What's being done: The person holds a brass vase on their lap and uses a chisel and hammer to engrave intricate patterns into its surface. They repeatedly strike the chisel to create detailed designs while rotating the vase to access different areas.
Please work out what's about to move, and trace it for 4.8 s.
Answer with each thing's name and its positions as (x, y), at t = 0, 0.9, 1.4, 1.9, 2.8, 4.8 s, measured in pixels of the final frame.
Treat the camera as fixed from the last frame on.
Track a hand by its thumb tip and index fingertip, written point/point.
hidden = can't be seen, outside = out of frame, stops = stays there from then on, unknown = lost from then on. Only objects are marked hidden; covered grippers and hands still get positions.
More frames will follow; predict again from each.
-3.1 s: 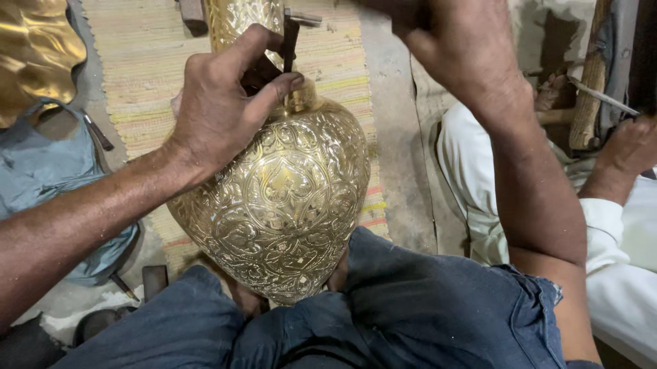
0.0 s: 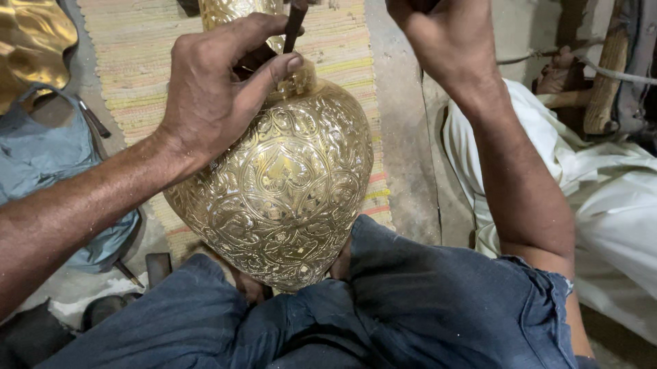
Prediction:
dark metal chisel: (293, 31) (297, 33) (299, 35) (301, 37) (306, 45) (279, 37)
wooden mallet stick: (421, 5) (422, 10) (416, 28) (408, 19) (420, 19) hidden
left hand: (290, 62)/(284, 31) (291, 64)/(285, 33) (294, 69)/(288, 32) (297, 69)/(289, 36) (296, 74)/(296, 39) (293, 52)/(277, 25)
right hand: (397, 8)/(411, 14) (401, 11)/(396, 16) (387, 10)/(407, 7) (392, 22)/(401, 21) (397, 28)/(405, 16) unknown

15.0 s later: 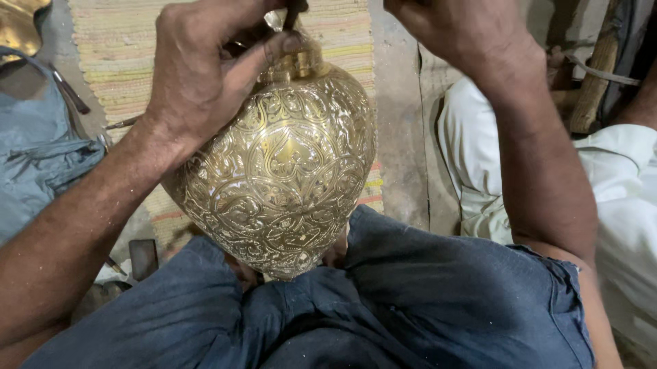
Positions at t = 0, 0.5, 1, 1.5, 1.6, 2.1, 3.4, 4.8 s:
engraved brass vase: (272, 152) (272, 152) (272, 152) (272, 152) (272, 152) (272, 152) (272, 152) (264, 134)
dark metal chisel: (291, 17) (282, 12) outside outside outside outside (291, 4) (142, 73)
wooden mallet stick: hidden hidden outside outside outside outside outside (389, 70)
left hand: (284, 39)/(280, 11) (280, 41)/(277, 10) (285, 36)/(276, 9) (299, 23)/outside (302, 28)/outside (294, 35)/outside (279, 40)/(281, 9) (150, 54)/(164, 59)

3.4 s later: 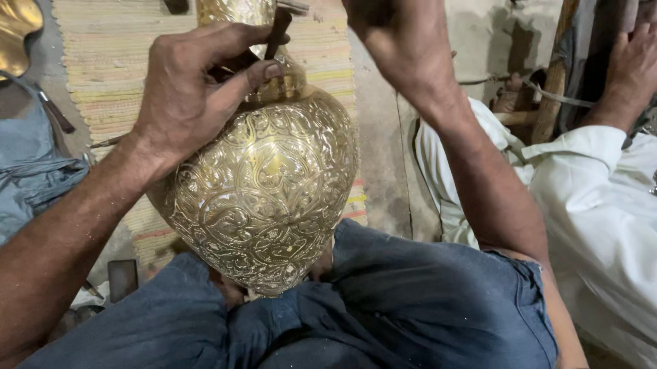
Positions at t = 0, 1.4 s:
engraved brass vase: (257, 169) (250, 152)
dark metal chisel: (275, 36) (132, 95)
wooden mallet stick: (370, 13) (366, 94)
left hand: (265, 67)/(266, 40) (140, 78)/(154, 82)
right hand: (354, 13)/(379, 2) (347, 91)/(328, 98)

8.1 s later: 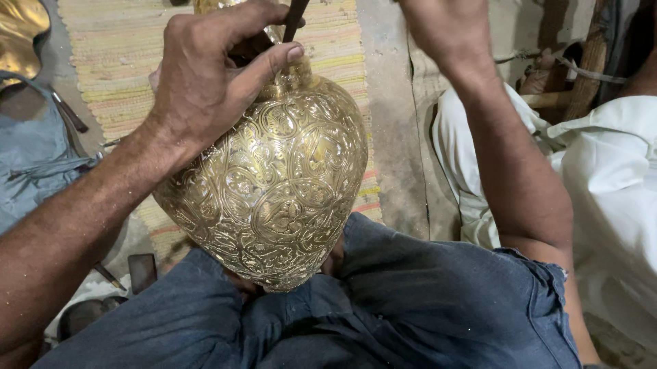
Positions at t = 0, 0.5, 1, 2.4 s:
wooden mallet stick: hidden hidden (399, 34) (419, 4)

